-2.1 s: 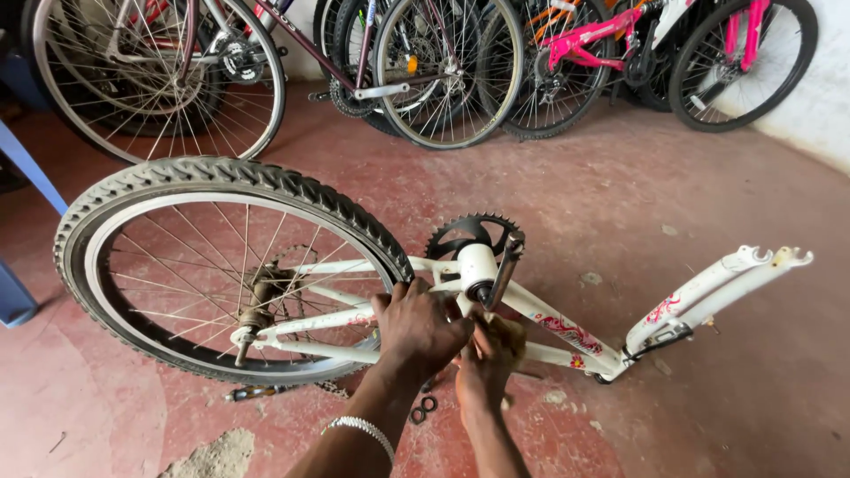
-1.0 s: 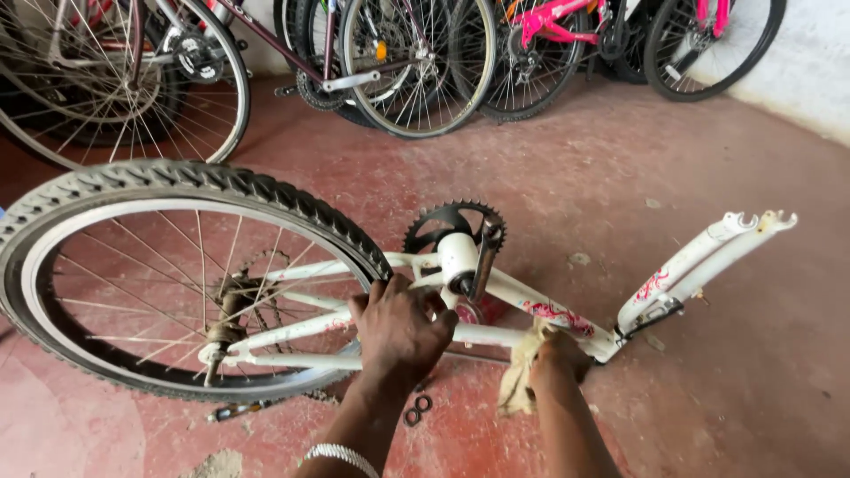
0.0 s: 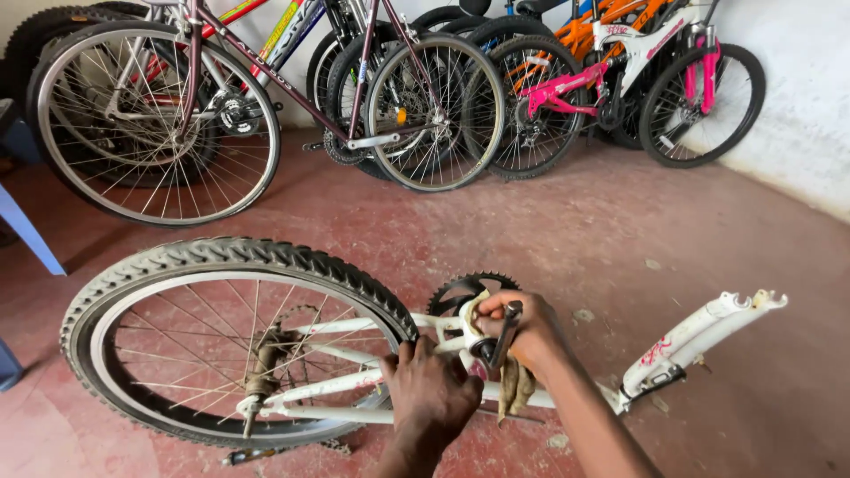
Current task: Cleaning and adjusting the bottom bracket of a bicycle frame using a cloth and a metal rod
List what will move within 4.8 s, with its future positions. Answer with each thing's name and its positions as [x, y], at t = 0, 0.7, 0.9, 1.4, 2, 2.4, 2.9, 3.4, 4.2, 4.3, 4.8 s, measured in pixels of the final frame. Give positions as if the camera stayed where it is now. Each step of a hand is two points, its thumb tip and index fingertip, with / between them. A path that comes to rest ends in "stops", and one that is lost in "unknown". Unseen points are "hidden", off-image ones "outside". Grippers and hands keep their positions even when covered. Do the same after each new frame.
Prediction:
beige cloth: [511, 376] [492, 393] [494, 410] [367, 415] [444, 365] [412, 390] [427, 390] [459, 397] [478, 414] [493, 436] outside
left hand: [474, 379]/[455, 376] [474, 380]/[457, 370] [491, 361]/[460, 368] [475, 372]/[459, 369] [432, 344]/[401, 369] [424, 324]/[417, 378] [443, 350]/[427, 371] [453, 361]/[426, 365] [439, 365]/[429, 363] [435, 358]/[428, 372] [442, 370]/[430, 373]
right hand: [480, 329]/[480, 315] [472, 307]/[504, 336] [525, 330]/[516, 327] [490, 364]/[468, 353] [446, 367]/[434, 365] [431, 386]/[436, 369] [443, 398]/[441, 372] [462, 377]/[456, 367] [528, 391]/[525, 376] [561, 413]/[555, 427] outside/[448, 460]

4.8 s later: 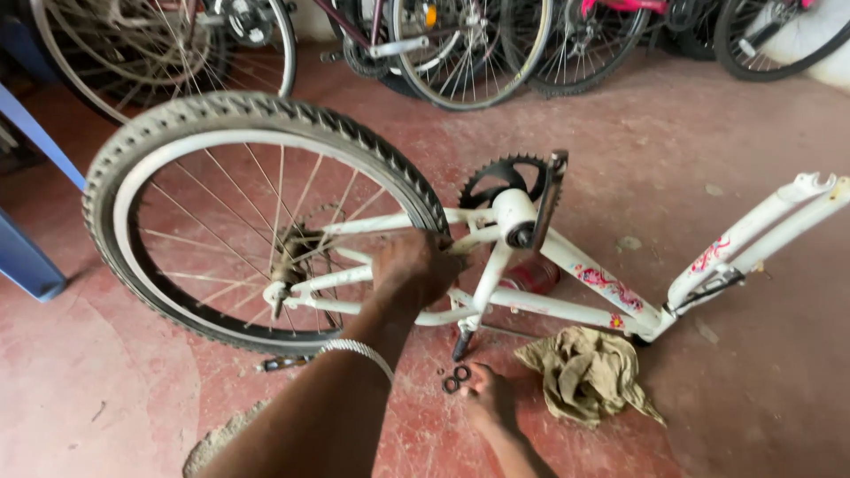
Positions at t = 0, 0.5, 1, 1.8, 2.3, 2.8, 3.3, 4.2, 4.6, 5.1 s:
beige cloth: [587, 373] [587, 373] [587, 373] [587, 373] [587, 373] [588, 370] [567, 382] [544, 378] [546, 382] [534, 382]
dark metal washer: [462, 373] [450, 387] [459, 393] [456, 403] hidden hidden hidden hidden hidden hidden
dark metal lock nut: [452, 385] [444, 403] [451, 400] [455, 404] [498, 400] hidden hidden hidden hidden hidden
left hand: [469, 259]/[455, 265] [466, 259]/[456, 264] [449, 259]/[446, 267] [447, 261]/[445, 265] [445, 263]/[444, 269] [447, 259]/[444, 265] [445, 264]/[444, 268] stops
right hand: [466, 392]/[470, 366] [460, 391]/[463, 389] [469, 388]/[471, 383] [454, 413]/[464, 391] [498, 398]/[504, 382] [551, 395]/[573, 365] [546, 390]/[553, 389] [543, 379]/[558, 359] [541, 388]/[548, 376] [559, 382]/[555, 374]

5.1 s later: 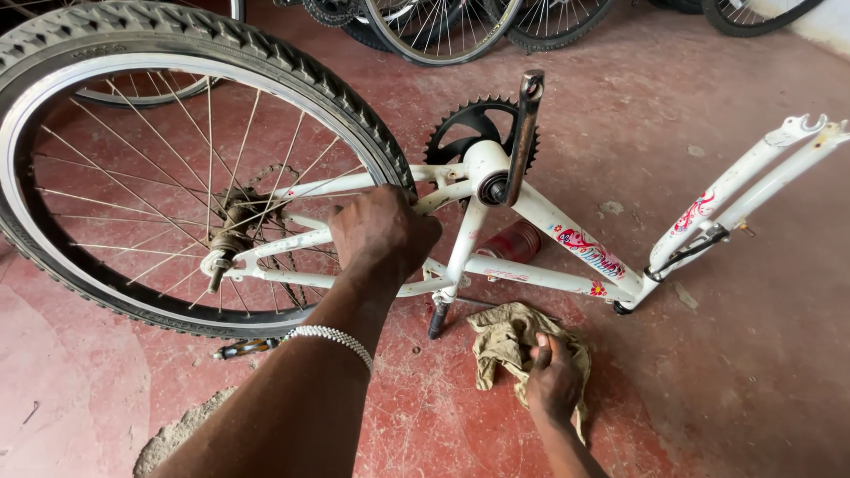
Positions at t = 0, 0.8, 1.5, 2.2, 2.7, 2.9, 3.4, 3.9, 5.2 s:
beige cloth: [518, 343] [512, 350] [510, 360] [512, 364] [509, 366] [508, 363] [523, 373] [525, 366] hidden
dark metal lock nut: hidden hidden hidden hidden [531, 360] [534, 354] hidden hidden [574, 165]
left hand: [415, 220]/[417, 230] [418, 213]/[418, 226] [425, 216]/[418, 219] [420, 216]/[417, 225] [424, 218]/[419, 228] [427, 217]/[420, 227] [421, 202]/[429, 228] [431, 209]/[425, 227] [457, 218]/[419, 193]
right hand: [544, 346]/[540, 339] [553, 352]/[553, 345] [553, 359]/[548, 366] [550, 354]/[553, 358] [536, 369]/[538, 344] [529, 359]/[534, 351] [563, 339]/[562, 338] [561, 336]/[553, 337] [588, 155]/[547, 144]

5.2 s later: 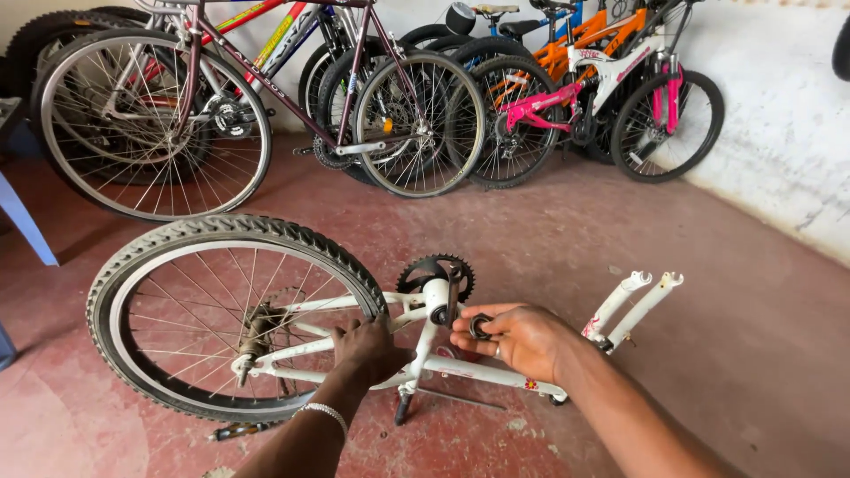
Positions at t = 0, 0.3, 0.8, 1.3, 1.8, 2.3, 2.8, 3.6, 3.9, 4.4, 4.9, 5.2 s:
dark metal washer: [479, 325] [472, 314] [476, 290] [474, 285] [446, 258] [458, 263] [442, 326] [438, 321] stops
dark metal lock nut: [481, 329] [473, 320] hidden hidden hidden hidden [470, 358] [460, 345] [461, 344] [485, 336] [468, 288] [465, 273]
left hand: [411, 354]/[387, 331] [410, 344]/[388, 331] [406, 324]/[387, 335] [413, 323]/[389, 342] [413, 322]/[390, 341] [414, 322]/[391, 353] [412, 321]/[387, 350] stops
right hand: [487, 325]/[466, 313] [477, 308]/[465, 307] [489, 289]/[477, 295] [482, 290]/[472, 292] [460, 260]/[452, 255] [472, 262]/[475, 289] [460, 324]/[450, 334] [456, 324]/[442, 324] [461, 323]/[446, 323] [488, 332]/[483, 318] [474, 287]/[474, 281] [472, 272]/[468, 264]

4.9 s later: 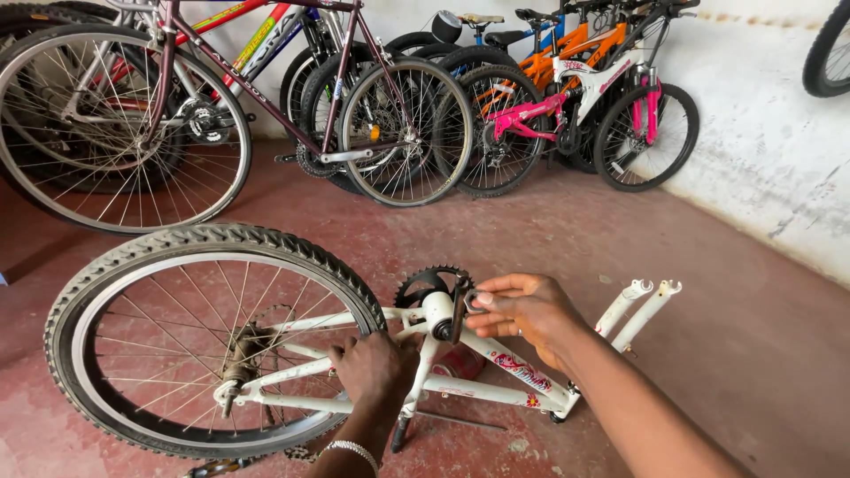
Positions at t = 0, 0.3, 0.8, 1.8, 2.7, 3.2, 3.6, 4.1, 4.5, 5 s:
dark metal lock nut: [475, 301] [473, 285] [466, 276] [471, 268] [470, 264] [470, 274] [469, 275] [471, 275] [464, 286] [464, 326]
right hand: [482, 300]/[481, 293] [480, 284]/[474, 276] [472, 272]/[468, 271] [484, 277]/[477, 257] [483, 263]/[473, 257] [481, 269]/[475, 264] [475, 270]/[473, 275] [477, 265]/[476, 279] [459, 270]/[465, 276] [486, 310]/[483, 316]

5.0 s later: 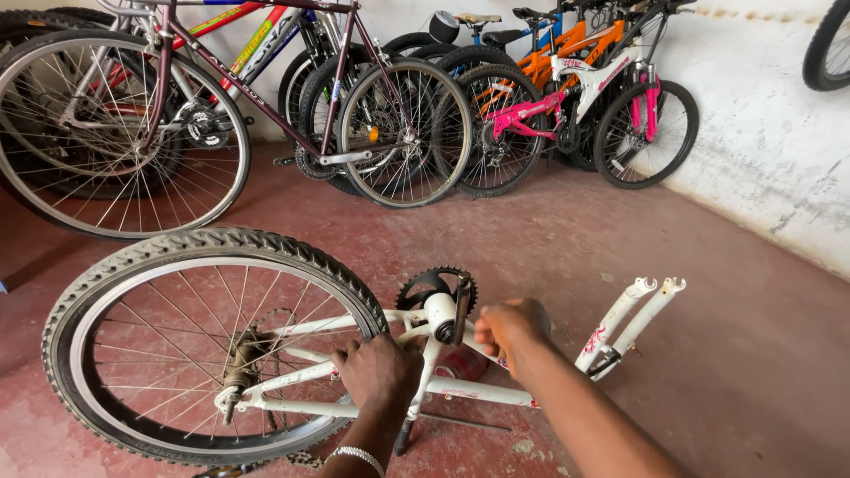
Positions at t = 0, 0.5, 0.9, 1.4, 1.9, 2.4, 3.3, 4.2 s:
dark metal lock nut: [465, 328] [445, 335] stops
left hand: [420, 339]/[392, 362] [418, 339]/[390, 365] [415, 337]/[388, 362] [398, 367]/[391, 368] [403, 359]/[392, 362] [402, 359]/[392, 364] [402, 361]/[392, 361] [411, 363]/[396, 368]
right hand: [487, 312]/[484, 318] [465, 332]/[445, 345] [461, 334]/[450, 336] [459, 339]/[454, 344] [460, 336]/[452, 341] [454, 327]/[450, 338] [455, 331]/[457, 339] [463, 333]/[456, 344]

